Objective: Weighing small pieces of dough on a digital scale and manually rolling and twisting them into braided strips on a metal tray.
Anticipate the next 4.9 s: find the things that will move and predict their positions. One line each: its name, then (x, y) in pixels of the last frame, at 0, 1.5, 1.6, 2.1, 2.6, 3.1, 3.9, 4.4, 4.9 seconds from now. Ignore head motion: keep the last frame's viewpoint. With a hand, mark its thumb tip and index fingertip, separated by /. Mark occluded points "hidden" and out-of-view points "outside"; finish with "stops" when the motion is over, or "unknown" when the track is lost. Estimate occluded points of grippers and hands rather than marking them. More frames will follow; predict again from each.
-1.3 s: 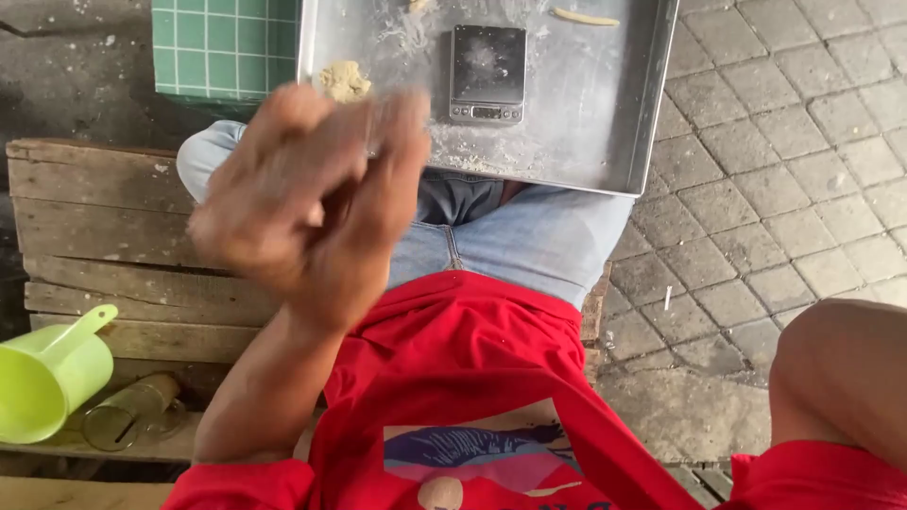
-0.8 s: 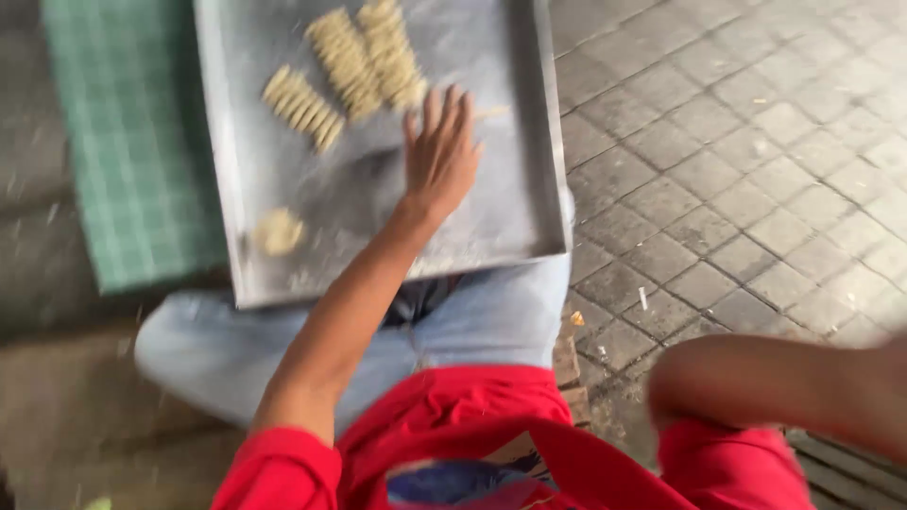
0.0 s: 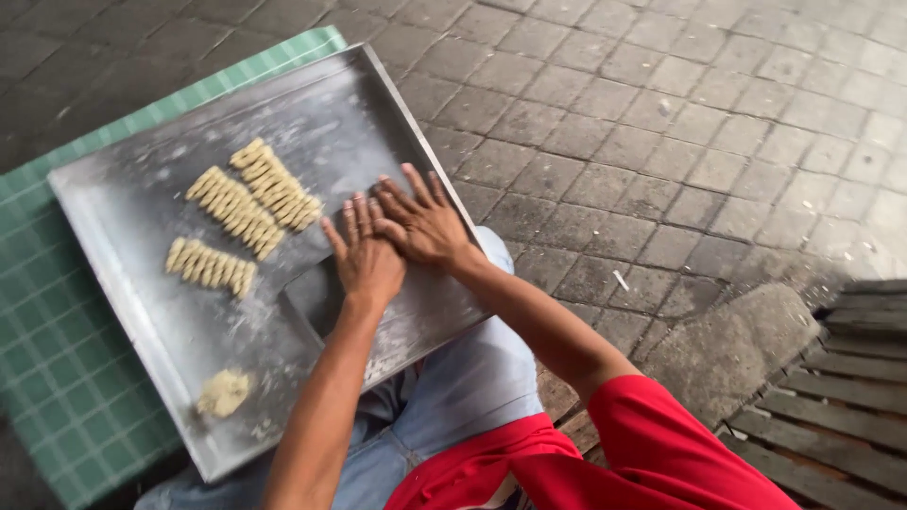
small dough strip: hidden (383, 269) (379, 269) (388, 266) (379, 283) (375, 284) (368, 288) (370, 291) (371, 296)
left hand: (390, 237)/(370, 203) (391, 272)/(388, 263) (389, 270)/(385, 259) (371, 277)/(362, 267) (389, 291)/(380, 275) (372, 286)/(373, 277) (369, 285)/(367, 281) (365, 288)/(361, 278) (361, 289)/(357, 280)
right hand: (376, 229)/(375, 193) (398, 265)/(399, 258) (394, 272)/(394, 265) (398, 274)/(395, 270) (393, 277)/(396, 273) (381, 292)/(384, 286) (375, 304)/(377, 285) (378, 305)/(379, 281) (376, 309)/(368, 286)

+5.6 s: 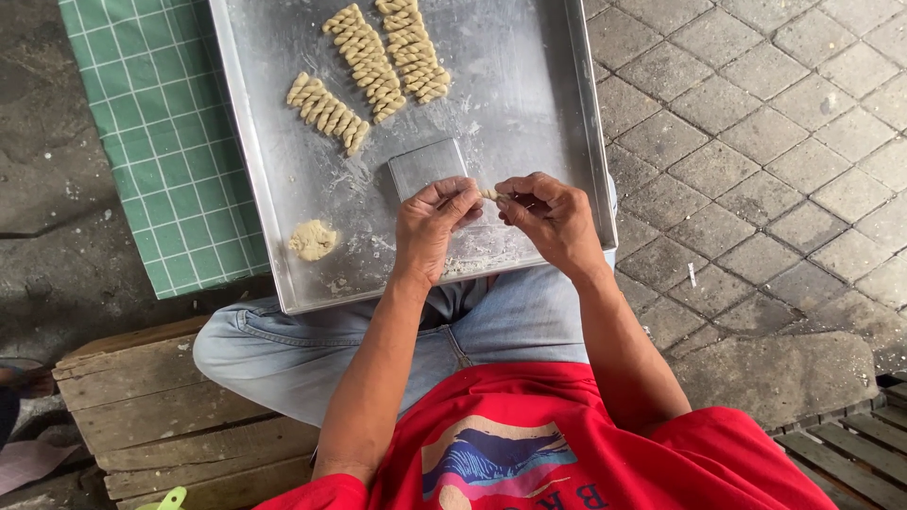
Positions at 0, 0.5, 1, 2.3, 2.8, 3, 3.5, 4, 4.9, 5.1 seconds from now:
small dough strip: (490, 194) (451, 134) (442, 94) (429, 99) (426, 98) (428, 103) (435, 114) stops
round lump of dough: (313, 239) (313, 239) (313, 239) (318, 240) (322, 244) (322, 243) (331, 257) stops
left hand: (475, 193)/(472, 183) (441, 141)/(437, 135) (430, 106)/(431, 98) (339, 242)/(314, 221) (341, 244)/(318, 222) (344, 247)/(315, 219) (348, 256)/(315, 237) (353, 269)/(347, 245) (402, 251)/(391, 231) (408, 252)/(403, 243)
right hand: (498, 207)/(501, 190) (465, 138)/(467, 125) (450, 94)/(450, 90) (431, 108)/(433, 103) (429, 108)/(432, 99) (432, 110)/(436, 103) (374, 235)/(376, 223) (363, 256)/(358, 250) (414, 240)/(411, 233) (411, 258)/(414, 244)

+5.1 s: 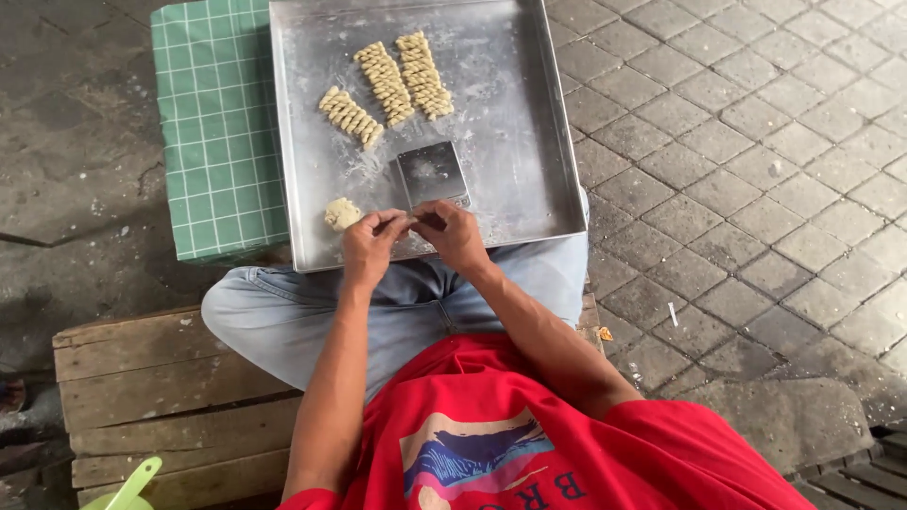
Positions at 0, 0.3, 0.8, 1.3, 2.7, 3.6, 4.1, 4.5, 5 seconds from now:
left hand: (409, 218)/(405, 213) (403, 212)/(403, 213) (407, 219)/(407, 215) (404, 219)/(411, 223) (402, 212)/(403, 215) (406, 201)/(412, 206) (442, 212)/(449, 197) (430, 166)/(426, 140) (389, 126)/(368, 73)
right hand: (411, 224)/(414, 212) (412, 229)/(413, 220) (407, 229)/(411, 214) (406, 232)/(408, 213) (407, 232)/(409, 210) (411, 214)/(409, 202) (427, 180)/(399, 136) (425, 151)/(416, 97) (433, 172)/(402, 170)

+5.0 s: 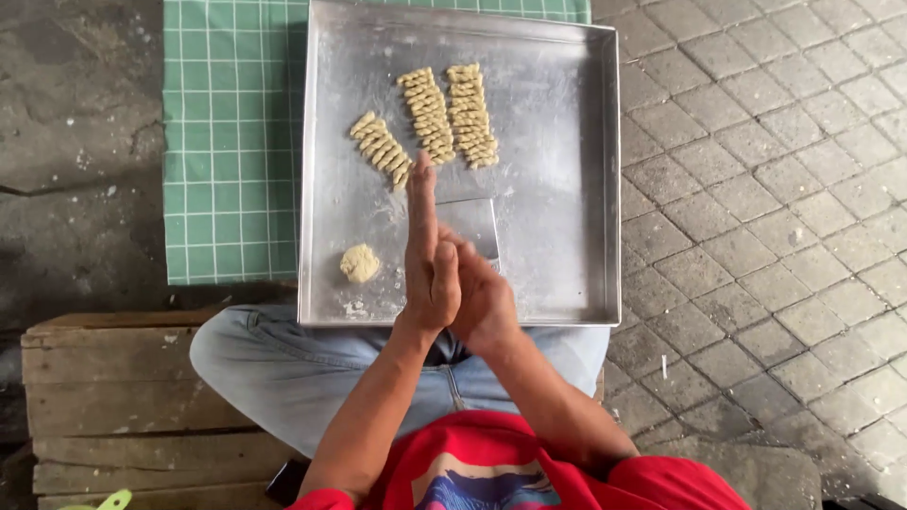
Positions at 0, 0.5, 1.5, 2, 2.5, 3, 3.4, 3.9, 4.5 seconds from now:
small piece of dough: hidden (472, 253) (471, 267) (535, 219) hidden hidden hidden hidden hidden
left hand: (451, 245)/(433, 165) (482, 262)/(472, 243) (465, 275)/(471, 249) (418, 261)/(414, 241) (415, 275)/(414, 256) (426, 272)/(422, 254) (422, 269)/(417, 252) (429, 275)/(423, 259) (431, 274)/(424, 260)
right hand: (474, 247)/(439, 233) (503, 235)/(456, 214) (470, 264)/(471, 260) (534, 219)/(542, 212) (527, 193)/(537, 166) (517, 112)/(536, 79) (517, 139)/(535, 103) (510, 80)/(537, 45) (509, 159)/(525, 123)

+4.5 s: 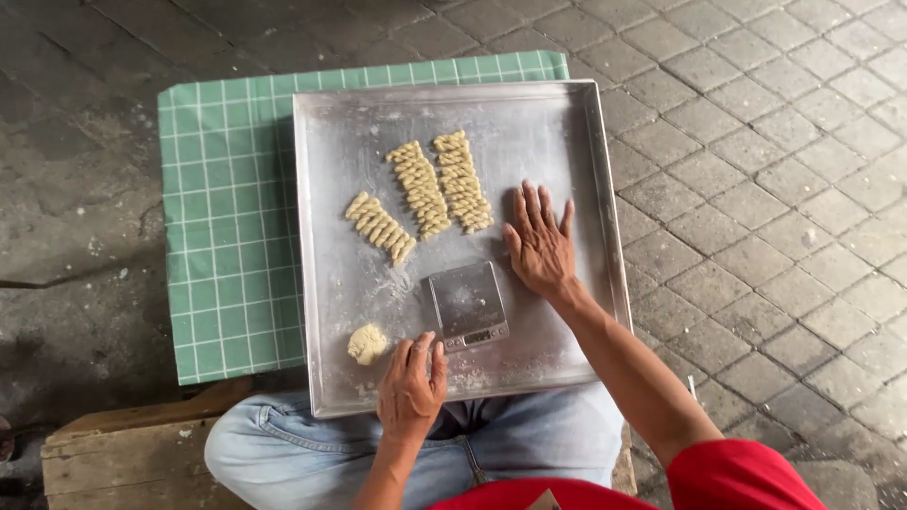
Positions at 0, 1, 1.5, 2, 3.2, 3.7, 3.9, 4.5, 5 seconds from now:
small piece of dough: hidden hidden hidden (538, 249) (550, 255) (552, 258) (553, 259) (556, 262) hidden
left hand: (440, 348)/(432, 334) (446, 353)/(437, 337) (443, 351)/(434, 337) (456, 345)/(448, 330) (536, 268)/(539, 247) (540, 253)/(542, 223) (539, 254)/(542, 221) (537, 275)/(543, 255) (544, 239)/(544, 206)
right hand: (505, 220)/(517, 182) (495, 194)/(503, 152) (490, 183)/(503, 145) (555, 241)/(559, 201) (555, 264)/(558, 242) (561, 231)/(555, 207) (552, 236)/(548, 209) (560, 268)/(559, 248) (551, 220)/(547, 192)

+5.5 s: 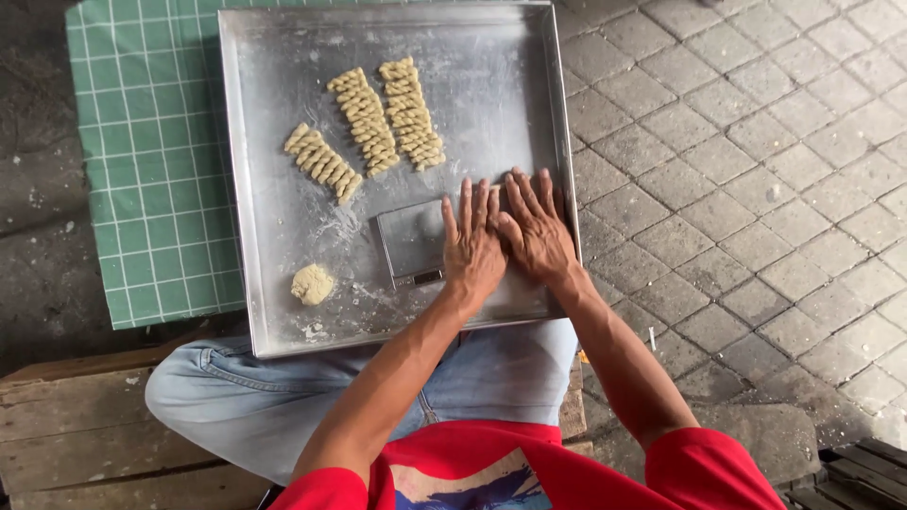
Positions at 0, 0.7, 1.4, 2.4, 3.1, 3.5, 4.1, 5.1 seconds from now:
small piece of dough: hidden hidden (500, 193) (506, 216) (502, 210) (500, 207) (505, 188) (507, 213)
left hand: (498, 232)/(493, 189) (491, 171)/(494, 149) (500, 241)/(489, 196) (493, 246)/(493, 209) (492, 205)/(496, 169) (492, 245)/(490, 206) (492, 192)/(490, 191) (485, 217)/(487, 199)
right hand: (497, 219)/(508, 178) (493, 161)/(495, 140) (499, 233)/(511, 191) (511, 238)/(516, 204) (497, 194)/(504, 163) (499, 242)/(510, 203) (509, 190)/(512, 184) (522, 254)/(533, 224)

